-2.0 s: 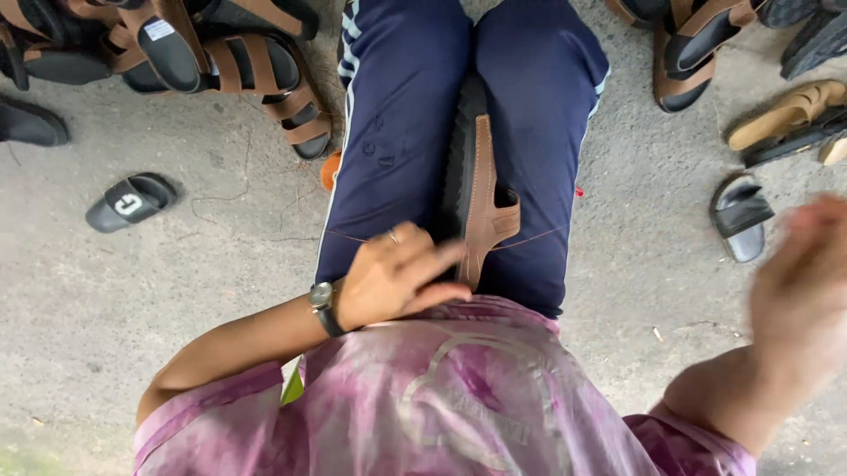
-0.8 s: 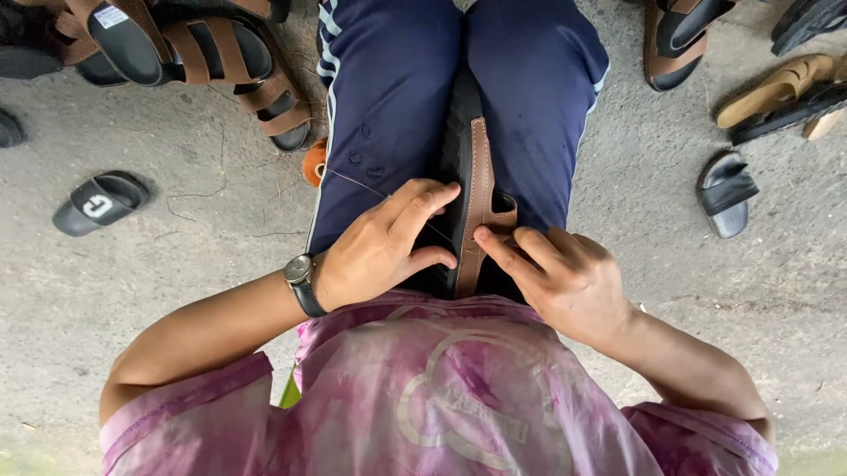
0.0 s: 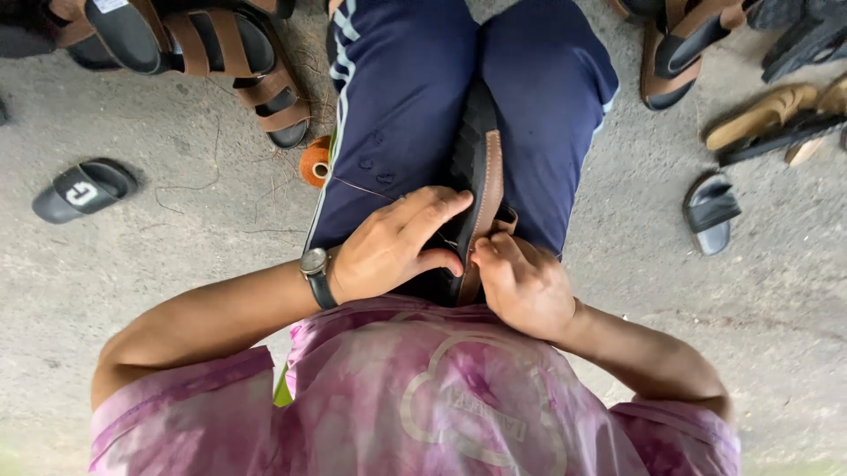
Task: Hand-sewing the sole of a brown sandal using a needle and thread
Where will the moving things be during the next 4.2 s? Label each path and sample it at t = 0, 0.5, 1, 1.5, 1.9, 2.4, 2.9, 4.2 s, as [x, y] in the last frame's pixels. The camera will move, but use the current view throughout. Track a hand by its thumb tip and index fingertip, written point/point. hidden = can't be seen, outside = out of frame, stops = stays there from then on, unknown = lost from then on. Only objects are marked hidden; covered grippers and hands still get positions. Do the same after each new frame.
sewing awl with wooden handle: [495, 247] [492, 260] [521, 269] [549, 293] [528, 279] [528, 245] [495, 245] [519, 272]
orange-brown sewing thread: [364, 189] [457, 249] [371, 245] [350, 246] [467, 206] [378, 189] [454, 257] [363, 245]
left hand: [468, 267]/[472, 197] [456, 260]/[447, 233] [482, 288]/[478, 288] [464, 271]/[437, 262] [452, 102]/[458, 161] [468, 269]/[472, 196] [460, 263]/[434, 270] [472, 259]/[454, 273]
right hand: [483, 255]/[477, 238] [491, 268]/[487, 246] [537, 279]/[520, 272] [576, 272]/[595, 247] [504, 265]/[489, 261] [531, 244]/[497, 236] [491, 252]/[492, 236] [522, 268]/[512, 252]

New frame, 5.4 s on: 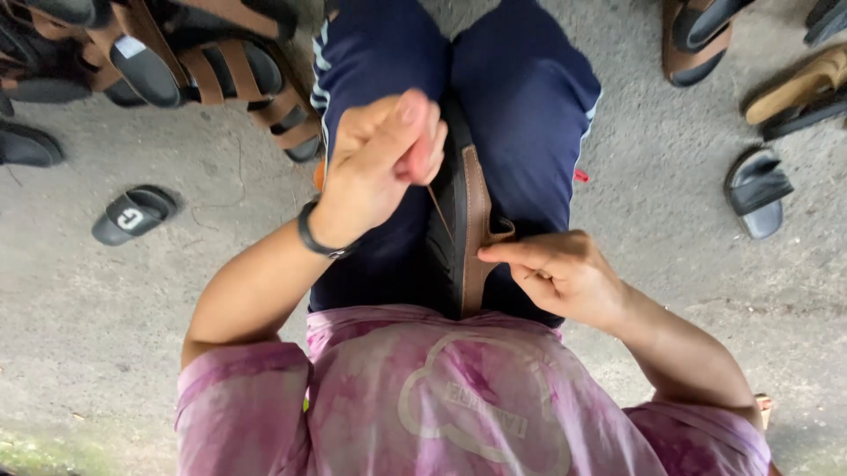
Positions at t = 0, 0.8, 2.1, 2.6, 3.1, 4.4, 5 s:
sewing awl with wooden handle: [543, 275] [511, 245] [520, 294] hidden hidden [495, 237] [518, 241]
orange-brown sewing thread: [438, 212] [357, 206] [351, 242] [538, 232] [442, 198] [345, 199] hidden
left hand: [409, 100]/[414, 156] [467, 278]/[449, 198] [463, 262]/[488, 259] [468, 288]/[454, 250] [440, 154]/[443, 202] [461, 257]/[448, 193] [444, 260]/[431, 236]
right hand: [513, 253]/[489, 248] [517, 238]/[481, 238] [560, 277]/[509, 273] [643, 257]/[655, 240] [513, 259]/[482, 252] [496, 246]/[479, 229] [522, 243]/[490, 226]

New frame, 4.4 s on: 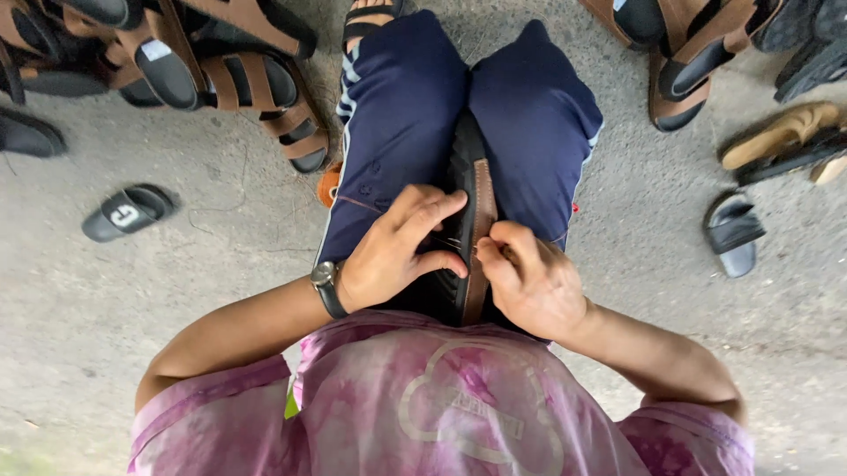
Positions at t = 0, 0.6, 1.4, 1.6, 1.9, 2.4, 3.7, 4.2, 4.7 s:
sewing awl with wooden handle: [496, 250] [518, 254] [496, 252] [498, 253] [526, 289] hidden [532, 239] [497, 241] [570, 254]
orange-brown sewing thread: [360, 204] hidden hidden [451, 256] [374, 243] [543, 258] [384, 174] [335, 228] [504, 241]
left hand: [464, 266]/[457, 204] [450, 266]/[440, 242] [432, 259]/[447, 253] [452, 268]/[446, 244] [481, 270]/[499, 261] [480, 290]/[459, 247] [463, 251]/[466, 194] [459, 262]/[431, 247] [481, 252]/[480, 229]
right hand: [496, 258]/[481, 241] [521, 257]/[493, 239] [486, 259]/[491, 239] [498, 264]/[486, 244] [551, 285]/[516, 274] [715, 229]/[740, 206] [536, 242]/[494, 225] [496, 248]/[496, 226] [561, 260]/[520, 237]

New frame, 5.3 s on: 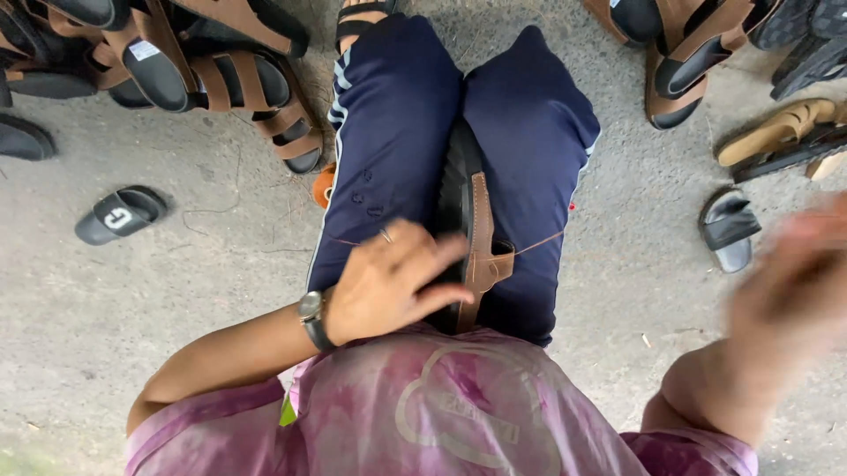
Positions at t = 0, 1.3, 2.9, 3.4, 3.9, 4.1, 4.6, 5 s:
sewing awl with wooden handle: hidden [526, 243] hidden [548, 298] [523, 262] [531, 231] [529, 241] [511, 238]
orange-brown sewing thread: [536, 245] [367, 189] [536, 192] [490, 174] [437, 153] [434, 201] [377, 166] hidden
left hand: [470, 300]/[454, 252] [468, 259]/[461, 206] [478, 298]/[459, 262] [495, 211]/[509, 252] outside/[359, 48] [389, 137]/[400, 83] [471, 249]/[467, 189] [452, 268]/[432, 266]

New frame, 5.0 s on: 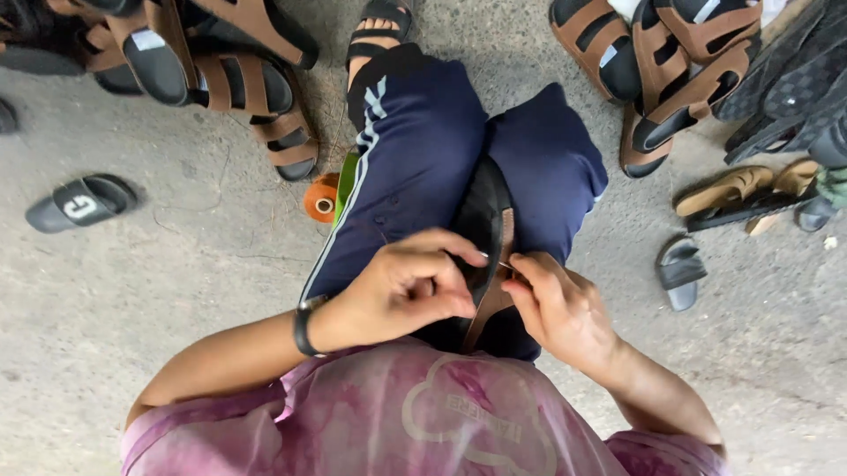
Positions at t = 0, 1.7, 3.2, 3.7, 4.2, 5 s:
brown sandal with black sole: [490, 245] [494, 256] [492, 243] [484, 245] [478, 259] [487, 261]
sewing awl with wooden handle: [516, 271] hidden [525, 260] [500, 298] [520, 285] [528, 299]
orange-brown sewing thread: hidden [551, 257] [400, 188] [376, 234] [341, 268] [391, 274]
left hand: [471, 297]/[452, 294] [483, 310]/[480, 261] [488, 269]/[485, 222] [480, 314]/[501, 274] [451, 281]/[467, 272] [478, 293]/[472, 299]
right hand: [505, 278]/[509, 252] [720, 250]/[734, 230] [536, 264]/[498, 244] [506, 306]/[505, 284] [497, 281]/[517, 261] [534, 312]/[516, 304]

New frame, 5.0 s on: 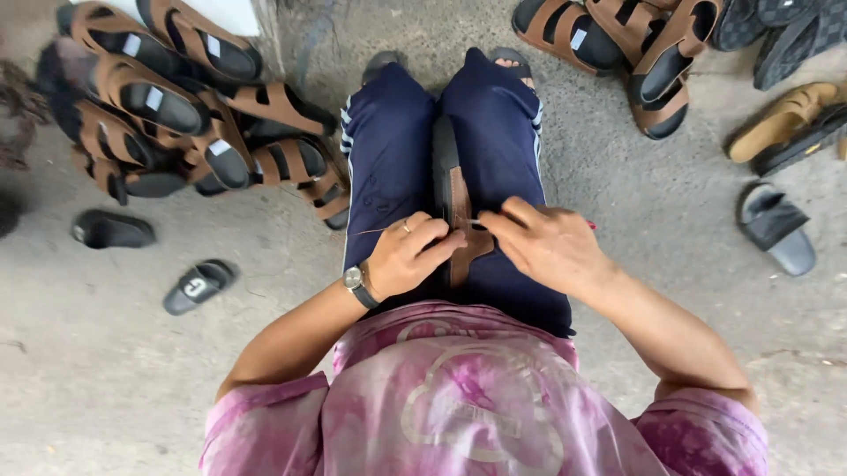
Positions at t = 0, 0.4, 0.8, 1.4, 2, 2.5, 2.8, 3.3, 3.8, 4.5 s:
brown sandal with black sole: [455, 205] [457, 213] [454, 202] [448, 183] [443, 173] [446, 164] [443, 163] [433, 159] [437, 164] [418, 147]
sewing awl with wooden handle: [492, 222] [493, 228] [523, 211] [507, 210] [492, 185] [482, 186] [478, 186] [505, 192] [509, 196] [516, 202]
orange-brown sewing thread: [375, 231] [497, 290] [489, 196] [412, 133] [362, 165] [355, 161] [354, 177] [466, 195] [486, 188] [458, 175]
left hand: [456, 235]/[454, 243] [458, 240]/[456, 239] [456, 238]/[419, 206] [398, 41]/[406, 94] [443, 204]/[436, 158] [444, 196]/[439, 152] [442, 202]/[423, 194] [440, 191]/[437, 176] [430, 207]/[427, 220] [442, 105]/[449, 142]
right hand: [502, 232]/[484, 231] [503, 229]/[483, 221] [507, 236]/[516, 164] [482, 202]/[462, 193] [498, 187]/[456, 176] [493, 194]/[466, 182] [483, 196]/[475, 178] [521, 182]/[477, 172] [526, 186]/[519, 178] [490, 210]/[476, 184]

